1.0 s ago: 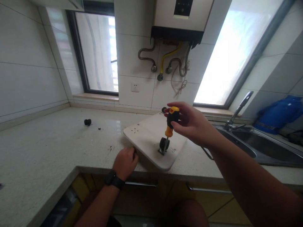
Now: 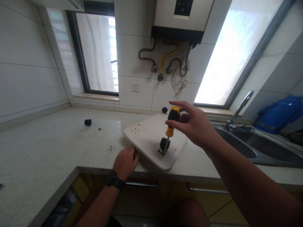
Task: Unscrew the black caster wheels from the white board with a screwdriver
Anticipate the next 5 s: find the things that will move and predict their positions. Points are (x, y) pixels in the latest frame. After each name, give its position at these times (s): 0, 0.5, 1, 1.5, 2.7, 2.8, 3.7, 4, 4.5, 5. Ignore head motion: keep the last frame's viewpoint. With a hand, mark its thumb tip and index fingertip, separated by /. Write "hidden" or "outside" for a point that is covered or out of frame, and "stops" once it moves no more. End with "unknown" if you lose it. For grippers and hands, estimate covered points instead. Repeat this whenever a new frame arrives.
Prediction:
left hand: (134, 154)/(134, 156) (134, 154)/(135, 156) (134, 154)/(135, 157) (134, 154)/(135, 156) (134, 154)/(135, 157) (134, 154)/(135, 157) (165, 143)/(168, 139) (168, 141)/(167, 140) stops
right hand: (165, 122)/(168, 104) (163, 121)/(167, 107) (169, 123)/(168, 102) (166, 122)/(168, 104) (161, 123)/(165, 106) (163, 122)/(166, 104) (171, 122)/(169, 103) (169, 120)/(169, 102) stops

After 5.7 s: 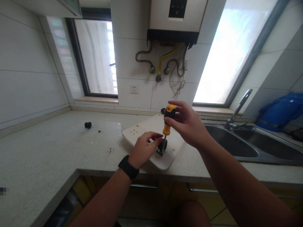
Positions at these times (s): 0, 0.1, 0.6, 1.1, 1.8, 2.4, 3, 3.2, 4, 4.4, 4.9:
yellow and black screwdriver: (168, 126) (168, 126) (169, 127) (174, 127) (187, 158) (190, 161) (194, 159) (194, 160) (191, 160) (190, 161) (190, 164)
small dark screw: hidden hidden hidden hidden (155, 168) (148, 167) (98, 133) (98, 132) (99, 131) (100, 131) hidden
left hand: (162, 138)/(163, 134) (164, 141)/(166, 139) (167, 143)/(165, 142) (167, 143)/(166, 141) (152, 170)/(154, 170) (145, 167)/(146, 170) (99, 134)/(98, 134) (97, 134)/(97, 132) (98, 132)/(97, 130) (98, 130)/(97, 128) (115, 130)/(116, 129)
right hand: (164, 119)/(167, 104) (165, 120)/(166, 104) (163, 120)/(164, 105) (169, 117)/(173, 108) (199, 147)/(198, 147) (200, 152)/(199, 152) (200, 150)/(197, 152) (198, 150)/(195, 151) (194, 149)/(193, 150) (193, 148)/(192, 149) (192, 149)/(192, 153)

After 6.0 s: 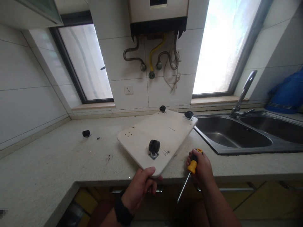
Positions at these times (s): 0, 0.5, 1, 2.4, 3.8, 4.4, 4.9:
yellow and black screwdriver: (192, 168) (191, 167) (187, 146) (128, 117) (116, 115) (113, 115) (112, 116)
white board with casters: (157, 136) (155, 135) (151, 132) (151, 137) (154, 138) stops
black caster wheel: (154, 147) (134, 144) (122, 139) (119, 141) (115, 142) stops
left hand: (153, 166)/(156, 174) (126, 159)/(120, 175) (111, 147)/(107, 157) (112, 134)/(116, 127) (117, 145)/(112, 139) stops
right hand: (191, 149)/(194, 152) (190, 148)/(193, 152) (186, 124)/(189, 127) (124, 104)/(129, 105) (114, 107)/(117, 104) (110, 112)/(111, 106) (109, 111)/(110, 105)

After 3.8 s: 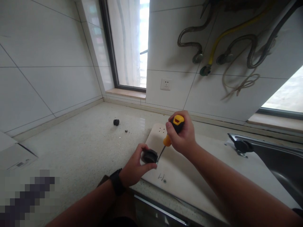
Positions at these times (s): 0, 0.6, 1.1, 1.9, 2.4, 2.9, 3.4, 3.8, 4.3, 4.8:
yellow and black screwdriver: (169, 137) (168, 140) (166, 141) (163, 138) (162, 140) (163, 141) (155, 143) (156, 140) (159, 141) (163, 145)
left hand: (154, 166)/(148, 152) (154, 166)/(148, 152) (154, 166)/(148, 152) (154, 166)/(148, 151) (154, 167)/(148, 152) (155, 161)/(154, 149) (156, 151)/(160, 153) (158, 151)/(162, 152) (159, 151)/(163, 151) (161, 153)/(164, 153)
right hand: (167, 124)/(172, 120) (162, 132)/(168, 125) (161, 130)/(166, 125) (156, 125)/(165, 117) (157, 128)/(163, 122) (153, 135)/(166, 124) (148, 137)/(159, 128) (147, 135)/(159, 125) (151, 135)/(160, 124) (160, 145)/(158, 131)

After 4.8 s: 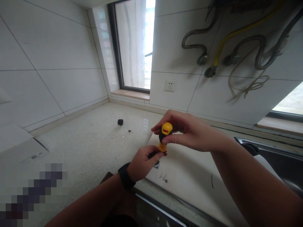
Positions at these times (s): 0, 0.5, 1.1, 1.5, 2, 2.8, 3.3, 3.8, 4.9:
yellow and black screwdriver: (163, 143) (164, 139) stops
right hand: (161, 142)/(159, 130) (159, 136)/(156, 119) (158, 136)/(156, 119) (162, 131)/(156, 120) (166, 135)/(157, 120) (157, 133)/(157, 122) (162, 133)/(156, 119) (162, 136)/(160, 121) (161, 133)/(158, 118)

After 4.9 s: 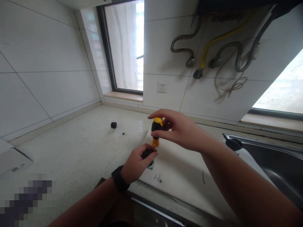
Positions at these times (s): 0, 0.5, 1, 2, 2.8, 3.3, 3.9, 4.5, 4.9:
right hand: (152, 134)/(148, 120) (150, 134)/(146, 120) (155, 140)/(144, 123) (150, 138)/(150, 123) (161, 139)/(147, 121) (155, 136)/(150, 115) (154, 135)/(151, 121) (151, 135)/(147, 118) (153, 135)/(148, 117)

